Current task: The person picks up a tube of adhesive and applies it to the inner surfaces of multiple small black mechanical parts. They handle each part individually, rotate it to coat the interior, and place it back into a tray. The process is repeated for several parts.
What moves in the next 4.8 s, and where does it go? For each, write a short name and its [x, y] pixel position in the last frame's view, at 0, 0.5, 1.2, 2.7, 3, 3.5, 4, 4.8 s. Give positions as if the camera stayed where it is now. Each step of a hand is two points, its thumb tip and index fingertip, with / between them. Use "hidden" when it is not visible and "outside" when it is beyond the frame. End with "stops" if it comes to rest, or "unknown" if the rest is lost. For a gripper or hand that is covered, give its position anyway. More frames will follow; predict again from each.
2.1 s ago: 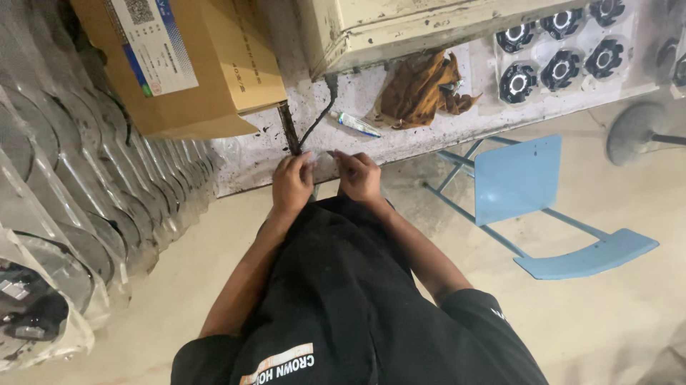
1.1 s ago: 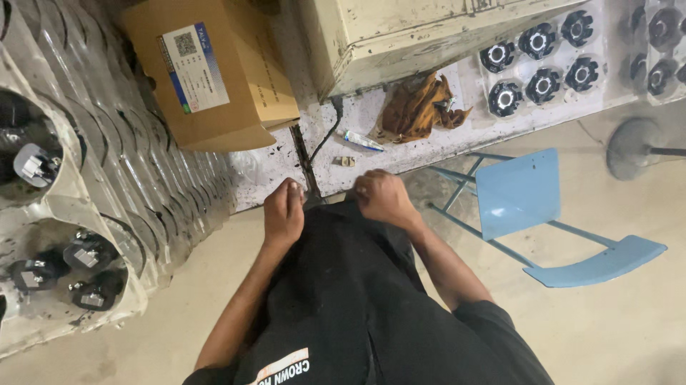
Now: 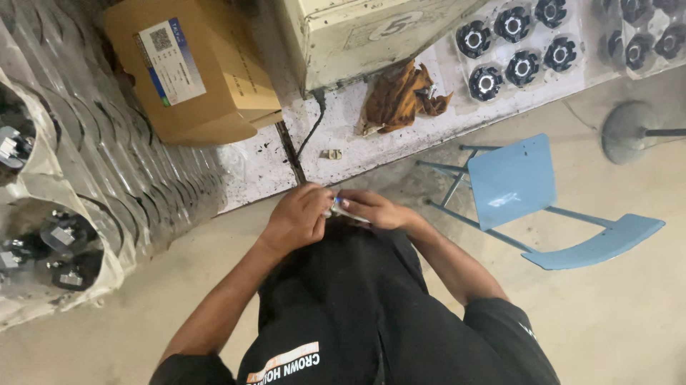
blue and white adhesive tube: [349, 212] [380, 249] [383, 279] [344, 253] [342, 265] [339, 257] [336, 245] [363, 239]
small white nozzle cap: hidden hidden [346, 256] [313, 220] [321, 243] [318, 236] [311, 219] [324, 204]
left hand: [325, 211]/[331, 199] [348, 248]/[352, 245] [362, 255]/[359, 257] [317, 224]/[318, 221] [320, 245]/[315, 240] [324, 237]/[323, 223] [319, 226]/[317, 223] [333, 209]/[321, 186]
right hand: [343, 204]/[333, 207] [368, 238]/[367, 257] [384, 280]/[388, 267] [342, 253]/[342, 240] [338, 263]/[339, 246] [337, 257]/[334, 246] [330, 249]/[328, 239] [359, 217]/[334, 236]

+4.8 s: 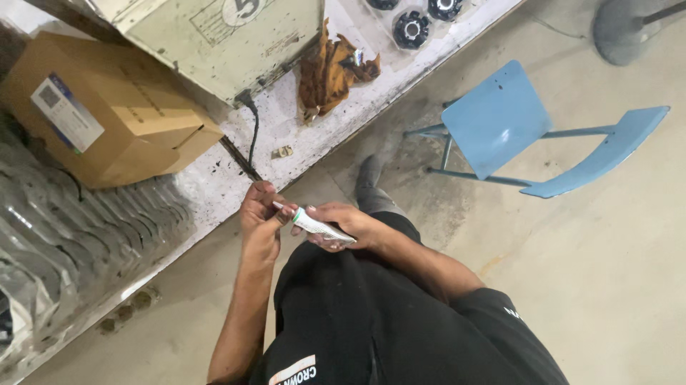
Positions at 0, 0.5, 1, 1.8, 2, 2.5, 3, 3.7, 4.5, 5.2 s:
blue and white adhesive tube: [320, 227] [262, 134] [268, 122] [268, 122] [268, 122] [268, 122] hidden hidden hidden hidden
orange-brown rag: [332, 75] [325, 77] [322, 87] [336, 85] [312, 118] [325, 93] stops
squeezed adhesive tube with black nozzle: hidden hidden hidden [386, 45] [424, 11] outside [492, 3] [512, 42] [519, 42] [526, 35]
black round stator with metal hub: outside outside outside outside outside outside outside [499, 4] [511, 5] [491, 24]
left hand: [289, 207]/[272, 189] [252, 131]/[236, 120] [301, 92]/[299, 83] [333, 96]/[321, 75] [308, 130]/[295, 126] [384, 18]/[375, 13] [420, 8]/[397, 1] [488, 26]/[479, 10] [498, 26]/[494, 9] [454, 39]/[468, 15]
right hand: [311, 207]/[295, 233] [356, 72]/[350, 55] [346, 84]/[341, 62] [385, 59]/[376, 41] [420, 23]/[418, 6] [461, 4]/outside [489, 10]/[486, 2] [506, 50]/[506, 40] [510, 49]/[515, 39] [517, 40]/[521, 31]

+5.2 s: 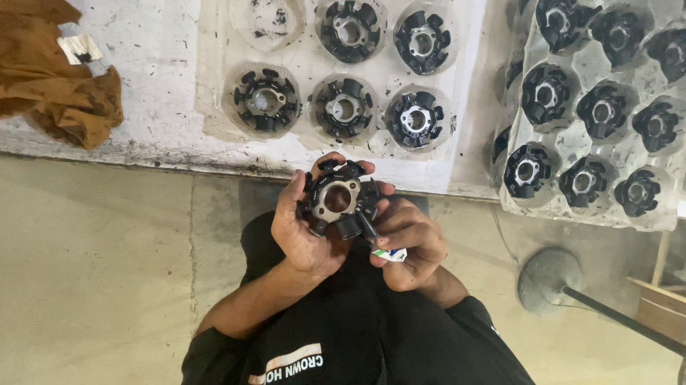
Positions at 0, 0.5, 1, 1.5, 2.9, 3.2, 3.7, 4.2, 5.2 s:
squeezed adhesive tube with black nozzle: [387, 252] [388, 256] [395, 239] [409, 226] [399, 250] [398, 247] [399, 252] [415, 249] [407, 251]
black round stator with metal hub: [339, 199] [348, 199] [345, 180] [281, 17] [274, 13] stops
black round stator with metal hub: [349, 31] [349, 31] [349, 31] [349, 31] [376, 194] [378, 208] [379, 201] [365, 195] [367, 197]
left hand: [293, 170]/[340, 159] [308, 170]/[353, 163] [297, 153]/[341, 143] [251, 2]/outside [347, 206]/[379, 179] [364, 210]/[391, 188] [356, 193]/[388, 178] [328, 170]/[368, 157] [334, 160]/[381, 162]
right hand: [375, 246]/[386, 241] [376, 245]/[386, 243] [383, 242]/[394, 233] [398, 230]/[407, 220] [384, 254]/[396, 241] [381, 251]/[392, 240] [381, 251]/[395, 244] [401, 250]/[411, 238] [393, 246]/[404, 243]

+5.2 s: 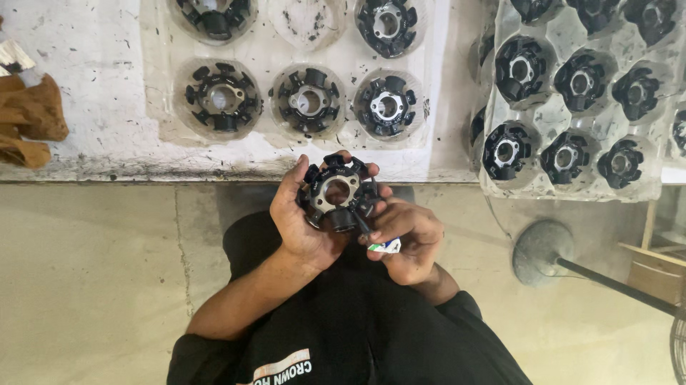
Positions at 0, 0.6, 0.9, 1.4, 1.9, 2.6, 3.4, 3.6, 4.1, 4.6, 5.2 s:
squeezed adhesive tube with black nozzle: [383, 246] [387, 228] [393, 220] [392, 220] [404, 240] [379, 262] [377, 263] [380, 258] [384, 255] [381, 254] [409, 234]
black round stator with metal hub: [338, 192] [308, 13] [308, 20] stops
black round stator with metal hub: [309, 101] [309, 101] [309, 101] [304, 109] [326, 213] [348, 224] [349, 213] [333, 200] [337, 201] [336, 201] [303, 119]
left hand: [297, 156]/[348, 154] outside [300, 25]/outside [329, 137]/[305, 112] [332, 252]/[303, 183] [327, 239]/[358, 200] [317, 211]/[351, 189] [290, 188]/[327, 165] [294, 174]/[338, 157] [297, 169]/[343, 163] [281, 94]/[285, 81]
right hand: [367, 242]/[380, 237] [377, 231]/[383, 221] [382, 225]/[390, 215] [382, 225]/[391, 214] [389, 245]/[401, 228] [365, 268]/[376, 255] [359, 266]/[374, 256] [364, 262]/[376, 251] [366, 249]/[379, 248] [365, 252]/[379, 251] [400, 241]/[404, 228]

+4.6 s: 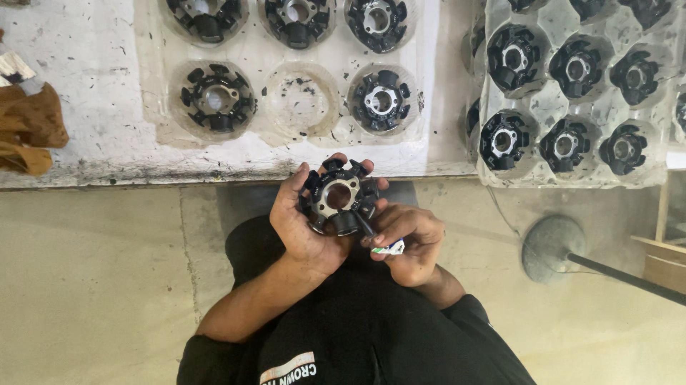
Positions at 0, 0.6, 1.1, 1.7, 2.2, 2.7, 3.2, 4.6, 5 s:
squeezed adhesive tube with black nozzle: [386, 248] [412, 227] [413, 222] [408, 222] [402, 217] [520, 121] hidden hidden hidden
black round stator with metal hub: [206, 9] [206, 9] [206, 9] [206, 9] [206, 9] [206, 9] [206, 9] outside outside
black round stator with metal hub: [297, 12] [297, 12] [297, 12] [297, 12] [297, 12] [297, 12] [297, 12] [339, 23] [448, 27]
black round stator with metal hub: [339, 196] [303, 118] [317, 113] [310, 110] [308, 107] stops
clear plastic tray of stators: [293, 19] [293, 19] [300, 23] [299, 17] outside outside outside outside outside
left hand: [299, 166]/[344, 158] [281, 94]/[285, 81] [302, 109]/[320, 85] [284, 106]/[306, 81] [283, 93]/[302, 77] [235, 78]/[195, 58] [233, 102]/[229, 95] [303, 39]/outside [441, 10]/outside
right hand: [370, 247]/[383, 245] [403, 233]/[408, 220] [408, 229]/[409, 215] [404, 230]/[405, 217] [399, 226]/[400, 211] [496, 107]/[504, 100] outside outside outside

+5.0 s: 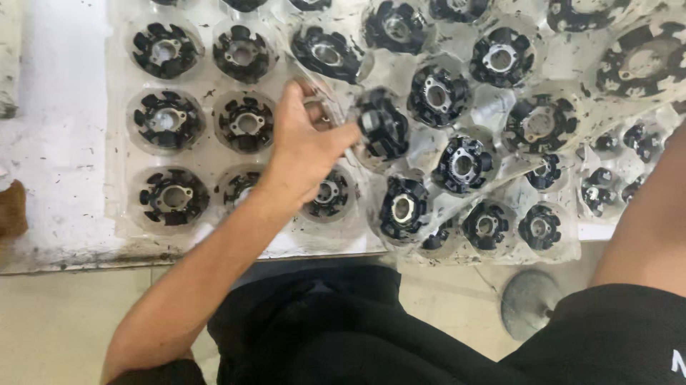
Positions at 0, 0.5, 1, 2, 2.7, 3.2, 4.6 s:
squeezed adhesive tube with black nozzle: hidden hidden hidden [348, 291] [341, 313] [348, 317] [359, 313]
black round stator with metal hub: [327, 53] [397, 96] stops
black round stator with metal hub: [381, 126] [431, 163] [424, 163] stops
black round stator with metal hub: [325, 192] [325, 192] [325, 192] [249, 272] [277, 294] [288, 288] [302, 272]
clear plastic tray of stators: [482, 91] [511, 130] [503, 138] stops
left hand: [358, 127]/[331, 85] [407, 179]/[383, 144] [306, 179]/[305, 154] [224, 304]/[247, 228] [270, 326]/[304, 273] [278, 317]/[312, 269] [260, 257]/[301, 237]
right hand: [506, 35]/[516, 25] [498, 37]/[509, 23] [597, 68]/[632, 50] [348, 301]/[342, 286] [335, 312]/[331, 309] [340, 313]/[333, 313] [347, 307]/[345, 310]

